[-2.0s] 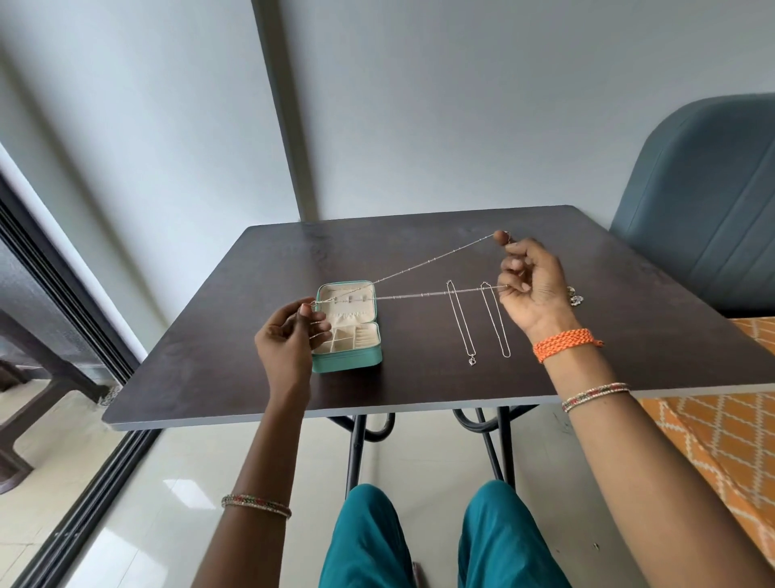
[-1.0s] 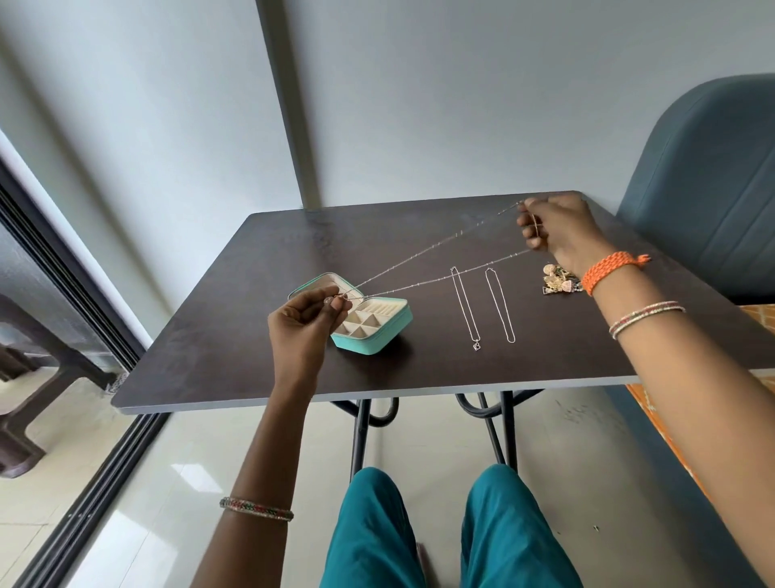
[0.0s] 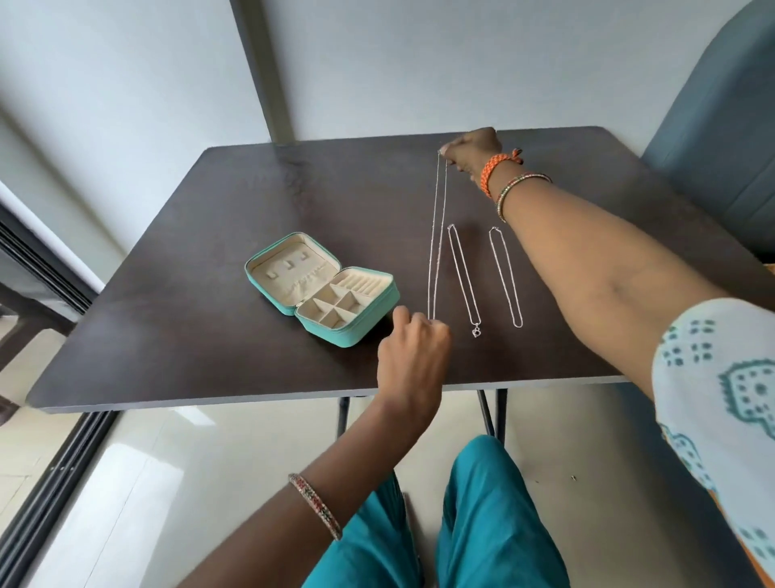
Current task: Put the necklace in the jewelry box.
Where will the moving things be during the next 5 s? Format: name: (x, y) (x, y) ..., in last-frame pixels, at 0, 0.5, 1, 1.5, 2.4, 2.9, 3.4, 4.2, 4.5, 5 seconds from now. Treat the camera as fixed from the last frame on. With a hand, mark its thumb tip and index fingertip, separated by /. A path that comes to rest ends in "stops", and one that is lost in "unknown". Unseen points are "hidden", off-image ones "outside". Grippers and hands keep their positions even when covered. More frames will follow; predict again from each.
teal jewelry box: (323, 292) (323, 292) (323, 292) (318, 279) (328, 264) (299, 273) stops
long silver necklace with oval pendant: (436, 239) (426, 256) (422, 249) (429, 287) stops
plain silver chain: (506, 276) (506, 276) (506, 276) (506, 276) (506, 276) (506, 276) (506, 276) (518, 293) (537, 339) (540, 447)
left hand: (409, 399)/(430, 371) (422, 352)/(433, 369) (432, 345)/(430, 337) (353, 312)/(359, 295) (328, 321)/(321, 282) (367, 302)/(380, 264) (405, 245)/(417, 221) (415, 253)/(427, 237) (491, 204)/(506, 220) (381, 294)/(379, 337)
right hand: (437, 154)/(441, 156) (414, 190)/(415, 187) (414, 178)/(415, 176) (390, 267)/(355, 272) (370, 324)/(364, 309) (466, 267)/(454, 256) (503, 228)/(496, 225) (520, 223)/(510, 223) (519, 207)/(516, 190) (557, 231)/(575, 217)

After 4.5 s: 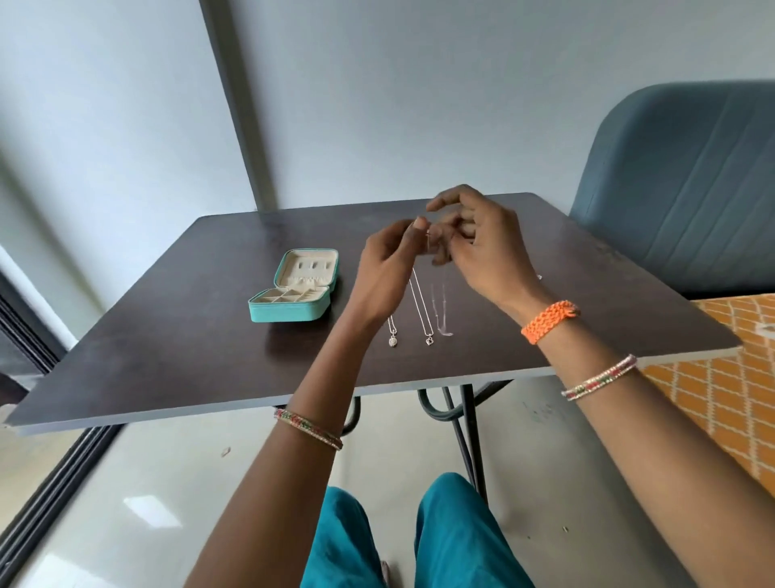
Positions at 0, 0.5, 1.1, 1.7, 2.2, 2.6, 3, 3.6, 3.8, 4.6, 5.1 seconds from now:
plain silver chain: (440, 291) (407, 328) (315, 330) (285, 298) (290, 320) (248, 352) (249, 350) (243, 386) (225, 416) (279, 379) (273, 401)
left hand: (419, 222)/(433, 236) (332, 277)/(327, 296) (356, 243)/(359, 260) (314, 235)/(320, 217) (347, 258)/(361, 235) (331, 255)/(346, 245) (328, 249)/(332, 235) (360, 267)/(365, 266) (376, 292)/(367, 286) (359, 281)/(367, 287) (359, 287)/(365, 303)
right hand: (440, 224)/(436, 211) (458, 230)/(469, 219) (362, 240)/(328, 185) (356, 251)/(361, 276) (365, 302)/(347, 303) (356, 264)/(346, 255) (355, 284)/(352, 278) (365, 247)/(366, 237) (361, 253)/(372, 242) (360, 294)/(351, 295) (361, 304)/(348, 299)

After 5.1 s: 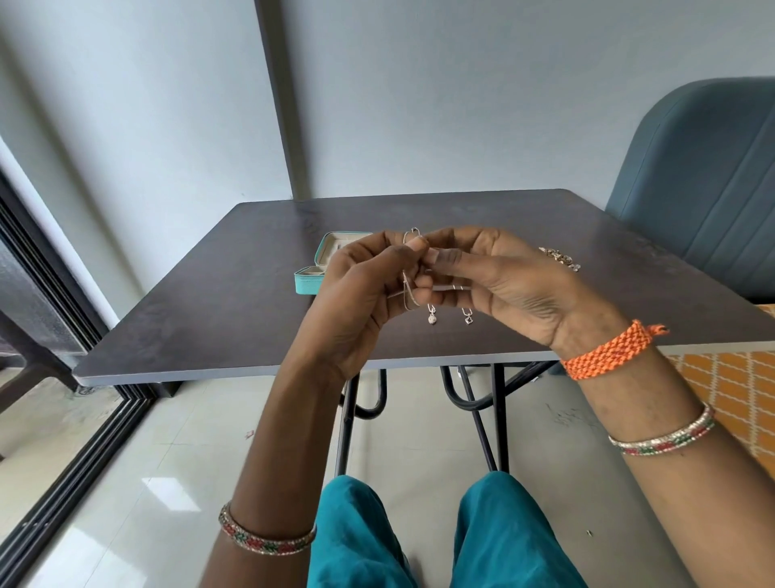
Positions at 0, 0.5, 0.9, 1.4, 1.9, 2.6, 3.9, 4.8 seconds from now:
teal jewelry box: (315, 272) (315, 272) (315, 272) (315, 272) (315, 272) (332, 250) (339, 235) (349, 237)
plain silver chain: (409, 272) (421, 247) (410, 252) (405, 237) (397, 224) (356, 237) (354, 249) (355, 251)
left hand: (422, 244)/(430, 255) (405, 259)/(417, 270) (396, 271)/(409, 289) (393, 254)/(403, 270) (321, 209)/(330, 197) (343, 226)/(337, 258) (332, 223)/(356, 232) (332, 223)/(353, 246)
right hand: (425, 258)/(409, 256) (439, 230)/(435, 240) (411, 233)/(415, 236) (410, 214)/(408, 213) (401, 215)/(391, 212) (346, 224)/(347, 221) (346, 221)/(344, 219) (359, 220)/(360, 213)

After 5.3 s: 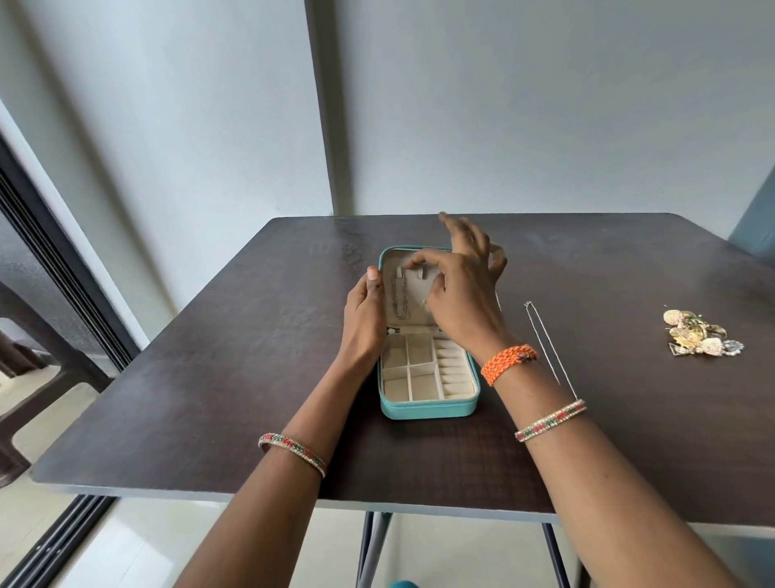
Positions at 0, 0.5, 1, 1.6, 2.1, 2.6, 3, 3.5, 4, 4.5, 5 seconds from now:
silver necklace with small heart pendant: (550, 349) (550, 349) (550, 349) (550, 349) (550, 349) (550, 349) (550, 349) (552, 362) (575, 340) (721, 320) outside
left hand: (371, 267)/(396, 288) (362, 267)/(386, 293) (360, 269)/(386, 296) (361, 268)/(388, 291) (360, 269)/(387, 290) (372, 271)/(380, 271) (377, 263)/(396, 275) (367, 257)/(379, 263) (453, 216)/(475, 212) (535, 305)/(548, 363) (593, 278)/(700, 289)
right hand: (445, 279)/(408, 270) (426, 304)/(393, 305) (423, 305)/(391, 306) (424, 305)/(392, 307) (422, 296)/(393, 303) (538, 266)/(522, 260) (520, 304)/(517, 303) (536, 287)/(533, 296) (561, 234)/(557, 242) (768, 167)/(743, 167) (668, 405)/(595, 312)

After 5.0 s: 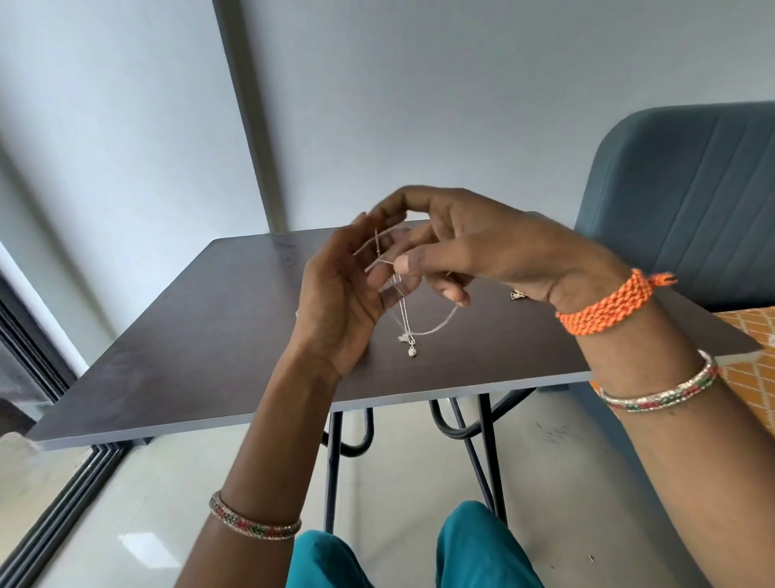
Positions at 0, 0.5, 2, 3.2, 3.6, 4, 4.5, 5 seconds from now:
silver necklace with small heart pendant: (418, 291) (435, 257) (429, 303) (415, 314) (429, 281) (402, 274) (375, 244) (360, 250)
left hand: (372, 222)/(408, 220) (384, 236)/(384, 251) (453, 261)/(437, 269) (404, 240)/(425, 273) (406, 286)/(431, 314) (397, 287)/(408, 290) (364, 282)/(367, 268) (374, 289)/(382, 281)
right hand: (397, 266)/(373, 236) (442, 207)/(444, 228) (443, 254)/(434, 260) (415, 254)/(404, 273) (431, 248)/(438, 264) (410, 234)/(418, 247) (388, 217)/(394, 223) (375, 224)/(372, 230)

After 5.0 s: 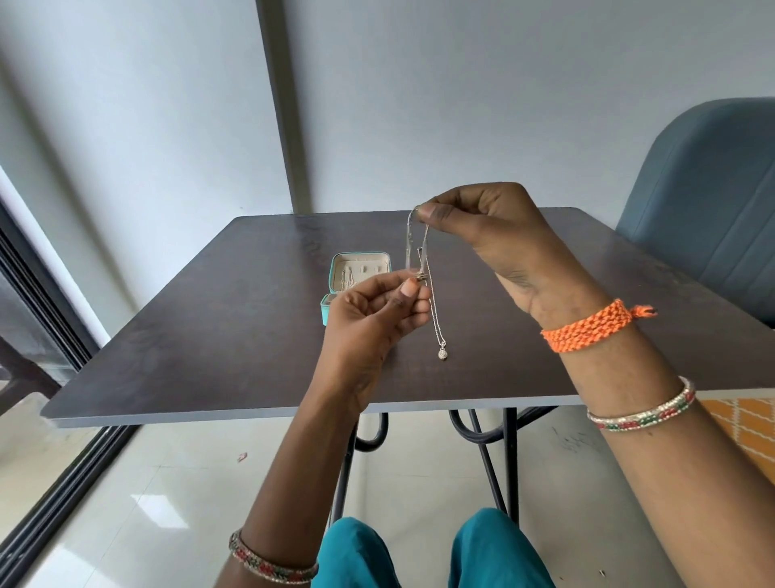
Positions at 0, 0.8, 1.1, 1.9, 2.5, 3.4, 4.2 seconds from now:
teal jewelry box: (352, 278) (352, 278) (352, 278) (362, 300) (360, 294) (359, 287) (368, 292)
silver necklace with small heart pendant: (417, 246) (430, 257) (431, 251) (363, 272) (365, 271) (364, 266) (369, 264)
left hand: (412, 287)/(422, 278) (448, 302)/(454, 295) (407, 300)/(416, 286) (343, 247)/(338, 268) (348, 243)/(354, 245) (348, 234)/(354, 241) (352, 235)/(356, 246)
right hand: (420, 213)/(416, 219) (433, 219)/(430, 227) (427, 219)/(427, 222) (360, 264)/(362, 259) (361, 252)/(362, 252) (361, 247)/(361, 247) (365, 240)/(370, 241)

